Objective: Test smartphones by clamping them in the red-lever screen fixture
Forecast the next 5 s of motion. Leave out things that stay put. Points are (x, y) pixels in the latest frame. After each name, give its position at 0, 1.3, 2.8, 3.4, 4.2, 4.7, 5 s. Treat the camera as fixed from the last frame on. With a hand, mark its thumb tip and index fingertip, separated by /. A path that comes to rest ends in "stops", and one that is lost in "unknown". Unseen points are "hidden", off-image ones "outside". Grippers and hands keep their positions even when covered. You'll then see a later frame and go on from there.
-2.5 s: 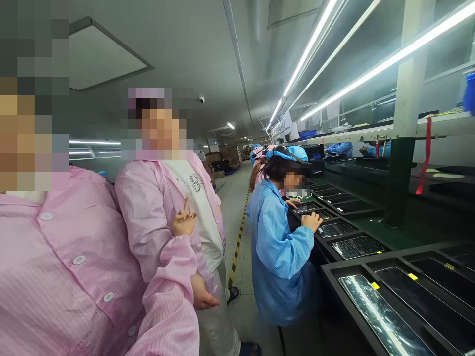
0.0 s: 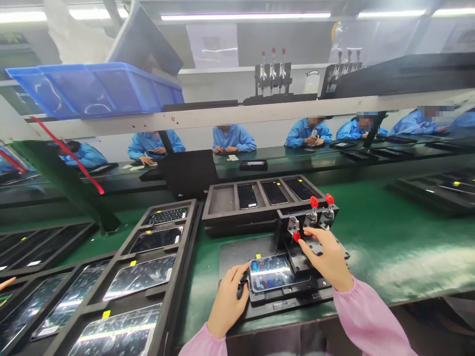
red-tipped clamp lever: (297, 236) (295, 239) (295, 239) (295, 239) (295, 239) (301, 225) (296, 211)
left hand: (244, 285)/(252, 264) (243, 283)/(247, 260) (241, 287)/(243, 262) (239, 286)/(240, 261) (236, 282)/(237, 263) (237, 280)/(237, 264) (237, 280)/(240, 263)
right hand: (303, 243)/(304, 231) (325, 300)/(324, 298) (355, 264)/(353, 260) (353, 268)/(351, 262) (336, 265)/(333, 261) (300, 230)/(298, 218) (320, 214)/(320, 200)

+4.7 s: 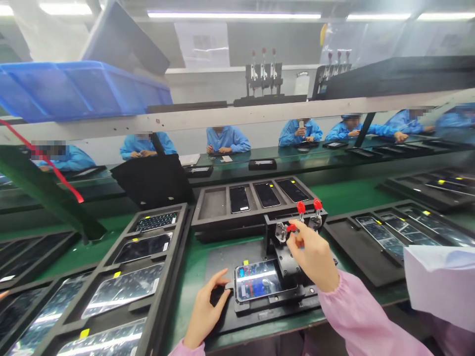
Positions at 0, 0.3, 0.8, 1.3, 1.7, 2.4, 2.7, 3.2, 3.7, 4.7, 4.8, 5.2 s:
smartphone with lit test screen: (264, 279) (264, 279) (291, 273) (283, 275) stops
black sliding phone cradle: (267, 300) (267, 300) (295, 291) (287, 295) stops
red-tipped clamp lever: (292, 228) (287, 215) stops
red-tipped clamp lever: (301, 208) (301, 208) (304, 208) (306, 214) (308, 242) (301, 239) stops
left hand: (228, 288)/(228, 270) (227, 287)/(231, 269) (256, 281)/(257, 265) (245, 286)/(245, 263) (239, 289)/(240, 268) (259, 290)/(261, 268) (257, 287)/(254, 261) (252, 283)/(247, 261) (249, 281)/(242, 262) (248, 284)/(245, 264) stops
right hand: (290, 235)/(288, 222) (309, 218)/(309, 203) (307, 209)/(301, 206) (311, 216)/(306, 209) (315, 254)/(311, 245) (318, 264)/(313, 253) (352, 275)/(345, 266) (344, 267)/(338, 261) (342, 262)/(334, 261) (335, 265)/(335, 265) stops

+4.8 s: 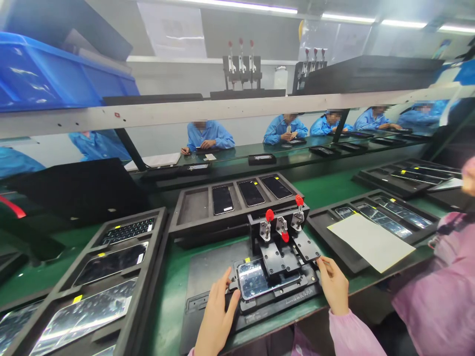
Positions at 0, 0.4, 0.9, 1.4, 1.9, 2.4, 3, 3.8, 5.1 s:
smartphone with lit test screen: (267, 275) (267, 275) (267, 275) (267, 275) (267, 275) (285, 272) stops
black sliding phone cradle: (272, 295) (272, 295) (272, 295) (272, 295) (272, 295) (288, 290) stops
red-tipped clamp lever: (286, 237) (286, 237) (286, 237) (286, 235) (287, 208) stops
red-tipped clamp lever: (300, 200) (300, 200) (300, 200) (300, 200) (300, 200) (300, 200) (301, 230) stops
left hand: (233, 291)/(230, 269) (234, 291)/(230, 269) (232, 290)/(230, 270) (232, 291)/(230, 272) (232, 289)/(234, 272) (249, 283)/(248, 260) (241, 282)/(239, 263) (238, 278)/(239, 258) (240, 285)/(241, 267)
right hand: (317, 260)/(318, 259) (317, 260)/(317, 259) (322, 255)/(321, 250) (284, 236)/(284, 220) (310, 216)/(311, 198) (299, 201)/(295, 190) (304, 249)/(301, 233) (329, 274)/(328, 262) (325, 270)/(320, 261)

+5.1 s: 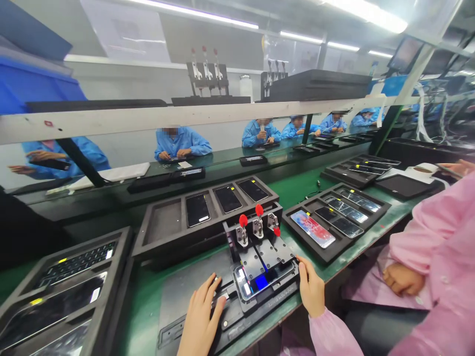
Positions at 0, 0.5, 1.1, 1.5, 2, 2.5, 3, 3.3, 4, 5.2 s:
smartphone with lit test screen: (265, 276) (265, 276) (265, 276) (265, 276) (265, 276) (265, 276) (191, 319) stops
black sliding phone cradle: (270, 294) (270, 294) (270, 294) (270, 294) (270, 294) (270, 294) (191, 350) outside stops
red-tipped clamp lever: (277, 232) (277, 232) (277, 232) (277, 232) (277, 218) (278, 207) stops
left hand: (221, 300)/(222, 279) (221, 299)/(222, 280) (221, 301)/(223, 280) (223, 301)/(223, 280) (229, 296)/(233, 290) (215, 303)/(220, 297) outside/(138, 332) outside/(125, 339) outside/(139, 335) outside/(138, 336)
right hand: (302, 265)/(297, 257) (302, 266)/(298, 258) (302, 266)/(297, 258) (303, 265)/(298, 257) (273, 222)/(274, 209) (293, 212)/(293, 204) (216, 327)/(204, 308) (199, 333)/(194, 321) (207, 303)/(200, 293) (217, 298)/(209, 281)

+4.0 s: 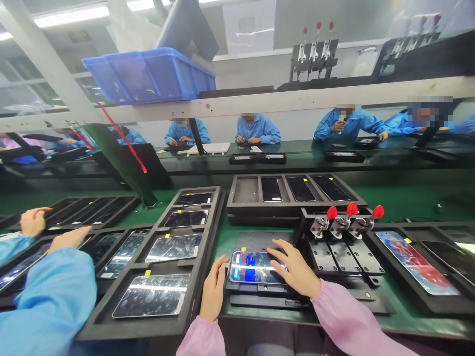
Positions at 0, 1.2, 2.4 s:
smartphone with lit test screen: (258, 268) (258, 268) (254, 246)
right hand: (275, 263)/(269, 253) (281, 264)/(275, 248) (246, 256)/(240, 214)

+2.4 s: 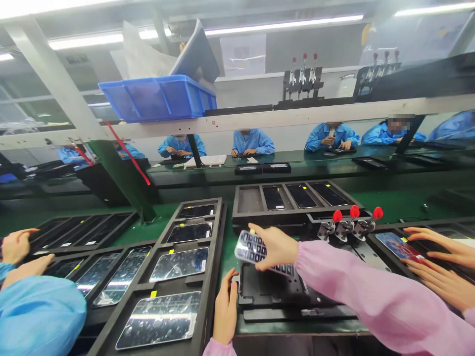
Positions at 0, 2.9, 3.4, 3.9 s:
smartphone with lit test screen: (266, 254) hidden hidden (328, 189)
black foam four-slot tray: (289, 199) hidden hidden (347, 190)
dark smartphone with white label: (273, 198) hidden (434, 256) (425, 225)

